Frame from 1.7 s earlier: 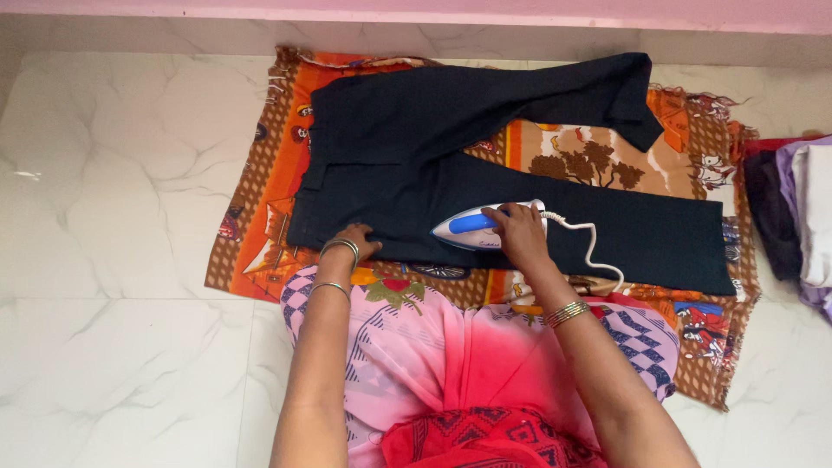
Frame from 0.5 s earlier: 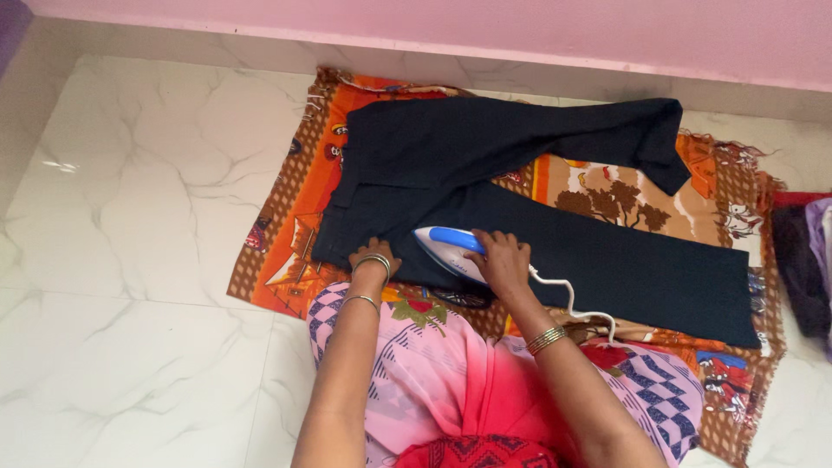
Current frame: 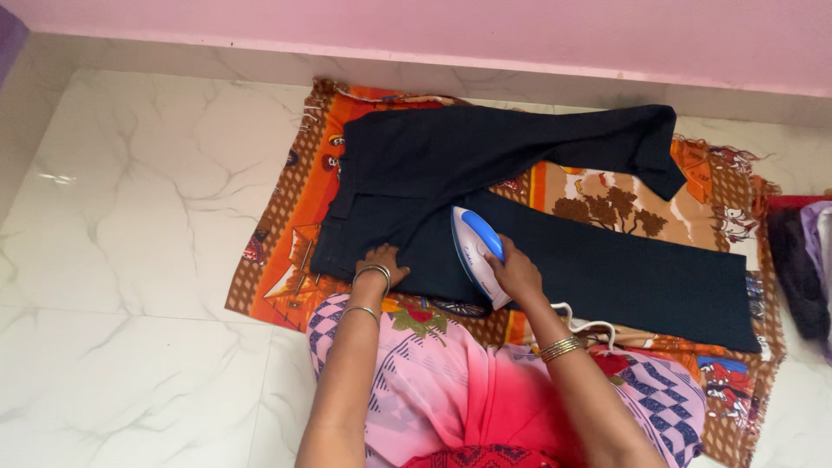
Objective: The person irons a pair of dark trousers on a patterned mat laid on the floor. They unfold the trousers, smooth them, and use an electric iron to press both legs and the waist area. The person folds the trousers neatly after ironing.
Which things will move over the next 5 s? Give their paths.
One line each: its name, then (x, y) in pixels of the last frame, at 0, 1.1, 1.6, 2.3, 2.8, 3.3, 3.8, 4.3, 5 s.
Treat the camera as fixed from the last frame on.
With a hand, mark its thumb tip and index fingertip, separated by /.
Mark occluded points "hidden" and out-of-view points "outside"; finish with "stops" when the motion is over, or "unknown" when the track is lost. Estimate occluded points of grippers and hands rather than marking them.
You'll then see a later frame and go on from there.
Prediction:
blue and white electric iron: (481, 254) (506, 245) (514, 260) (514, 271) (466, 247) (441, 236) (396, 229) (382, 233) (431, 273)
left hand: (409, 271)/(394, 246) (407, 273)/(393, 252) (406, 271)/(392, 252) (355, 223)/(319, 217) (343, 219)/(321, 207) (338, 223)/(314, 227) (332, 225)/(316, 232) (331, 227)/(324, 234) (328, 231)/(317, 232)
right hand: (488, 256)/(500, 235) (506, 240)/(529, 243) (521, 261)/(538, 250) (530, 277)/(536, 256) (473, 251)/(483, 233) (448, 240)/(454, 220) (407, 231)/(406, 209) (395, 236)/(388, 217) (445, 281)/(435, 258)

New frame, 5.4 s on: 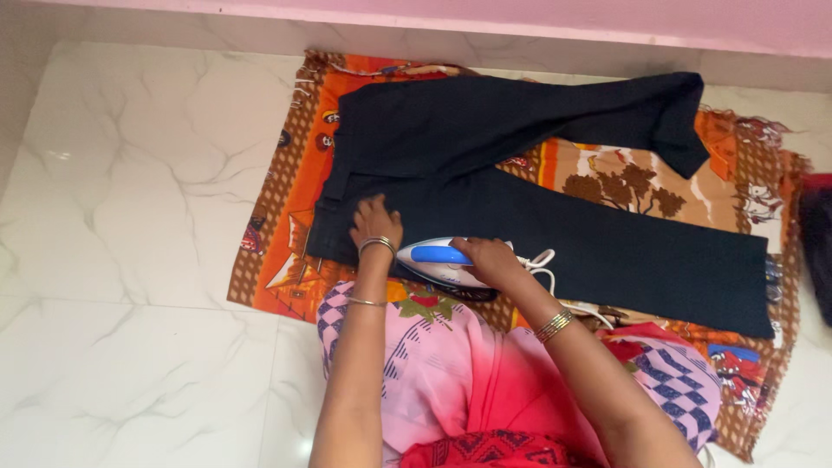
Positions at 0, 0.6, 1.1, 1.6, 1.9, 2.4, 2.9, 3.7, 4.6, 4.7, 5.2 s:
blue and white electric iron: (445, 263) (520, 272) (584, 255) (574, 262) (585, 261) (682, 297) (675, 298) (696, 299) (636, 254) (645, 255) (709, 259)
left hand: (396, 215)/(379, 197) (419, 271)/(398, 251) (428, 281)/(399, 242) (428, 282)/(401, 248) (414, 278)/(395, 244) (416, 275)/(396, 244) (411, 276)/(395, 245) (411, 279)/(393, 248) (403, 267)/(392, 248) (405, 271)/(391, 246) (409, 280)/(392, 249)
right hand: (459, 266)/(454, 246) (535, 278)/(537, 258) (602, 260)/(619, 251) (604, 242)/(588, 244) (622, 247)/(615, 246) (729, 288)/(709, 286) (716, 289)/(705, 289) (747, 290)/(732, 291) (639, 261)/(674, 248) (649, 258)/(689, 248) (720, 254)/(762, 257)

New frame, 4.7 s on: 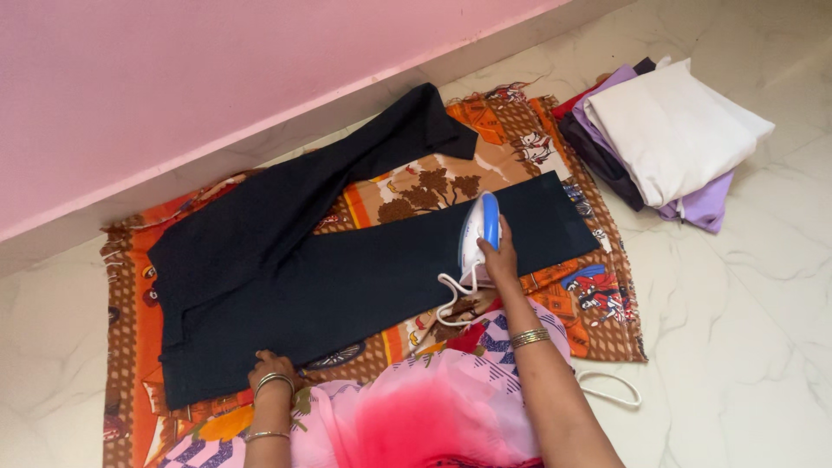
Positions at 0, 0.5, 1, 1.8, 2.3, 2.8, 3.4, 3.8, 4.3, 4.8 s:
blue and white electric iron: (481, 238) (531, 213) (552, 225) (628, 309) stops
dark trousers: (315, 257) (314, 257) (313, 260) (313, 265) (310, 268) (308, 268) (313, 266) (300, 269) (317, 283) (325, 330)
left hand: (295, 372)/(272, 356) (300, 378)/(272, 360) (294, 375)/(272, 359) (286, 363)/(280, 358) (262, 345)/(245, 336) (194, 325)/(155, 338) (178, 307)/(165, 324) (166, 295)/(158, 301) (68, 381)/(68, 366) (158, 397)/(133, 395)
right hand: (479, 241)/(504, 215) (531, 206)/(560, 190) (552, 216)/(582, 199) (617, 316)/(648, 272) (519, 333)/(533, 304) (477, 323)/(482, 313) (486, 321)/(493, 314) (484, 320)/(491, 313) (490, 330)/(496, 323) (454, 259)/(460, 241)

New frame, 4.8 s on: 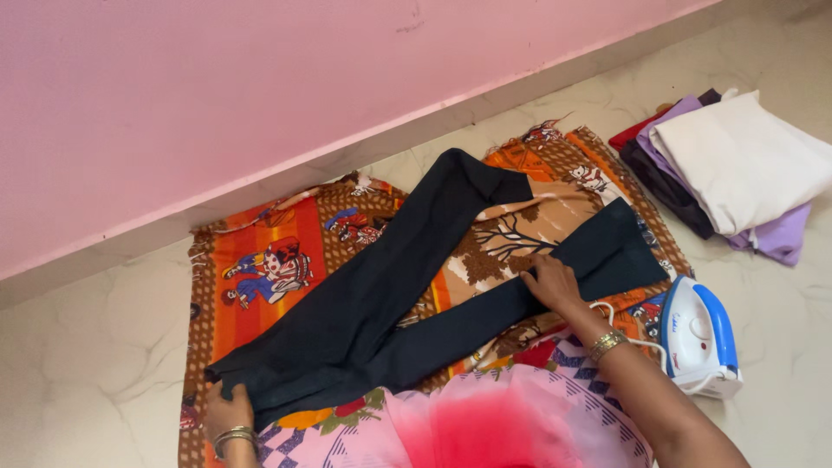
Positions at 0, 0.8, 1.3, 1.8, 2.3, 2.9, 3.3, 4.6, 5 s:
dark trousers: (397, 331) (402, 285) (413, 277) (417, 275) (401, 303) (403, 265) (407, 296) (406, 305) (423, 331)
right hand: (523, 272)/(529, 254) (486, 200)/(500, 175) (491, 181)/(504, 155) (586, 165)/(588, 138) (569, 238)/(571, 212) (626, 177)/(628, 160) (596, 233)/(600, 218) (664, 260)/(676, 241) (693, 374)/(706, 358)

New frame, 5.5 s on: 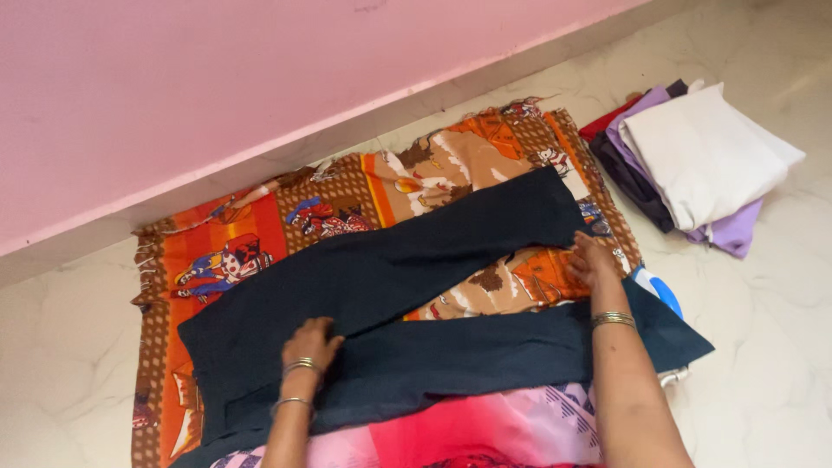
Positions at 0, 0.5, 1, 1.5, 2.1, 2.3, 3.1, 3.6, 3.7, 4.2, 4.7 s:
blue and white electric iron: (659, 294) (659, 294) (659, 294) (659, 294) (659, 294) (659, 294) (825, 305) (443, 275) (444, 272) (438, 268) (441, 261)
left hand: (338, 340)/(326, 321) (372, 338)/(378, 325) (369, 344)/(381, 325) (374, 345)/(383, 321) (404, 340)/(409, 318) (404, 348)/(410, 327) (410, 372)/(402, 316) (425, 370)/(395, 323) stops
right hand: (576, 236)/(572, 232) (590, 197)/(595, 185) (576, 230)/(578, 221) (609, 258)/(622, 241) (657, 306)/(667, 295) (648, 308)/(663, 302) outside (427, 269)/(438, 251) (429, 268)/(438, 249) (427, 254)/(440, 241) (431, 249)/(445, 235)

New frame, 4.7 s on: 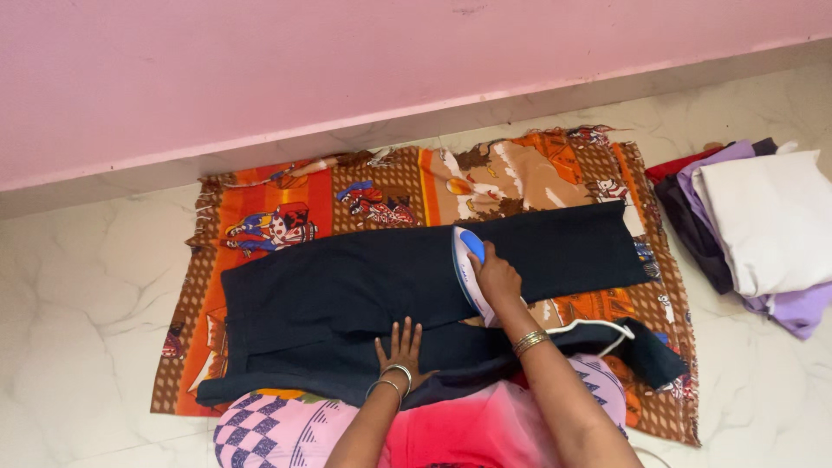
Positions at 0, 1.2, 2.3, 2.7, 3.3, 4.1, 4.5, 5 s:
blue and white electric iron: (473, 270) (532, 258) (563, 252) (584, 256) (589, 247) (606, 246) (609, 239) (612, 246)
right hand: (470, 255)/(485, 245) (532, 237)/(549, 237) (563, 234)/(581, 232) (585, 238)/(604, 240) (589, 230)/(609, 232) (607, 234)/(629, 233) (611, 227)/(633, 231) (612, 235)/(634, 238)

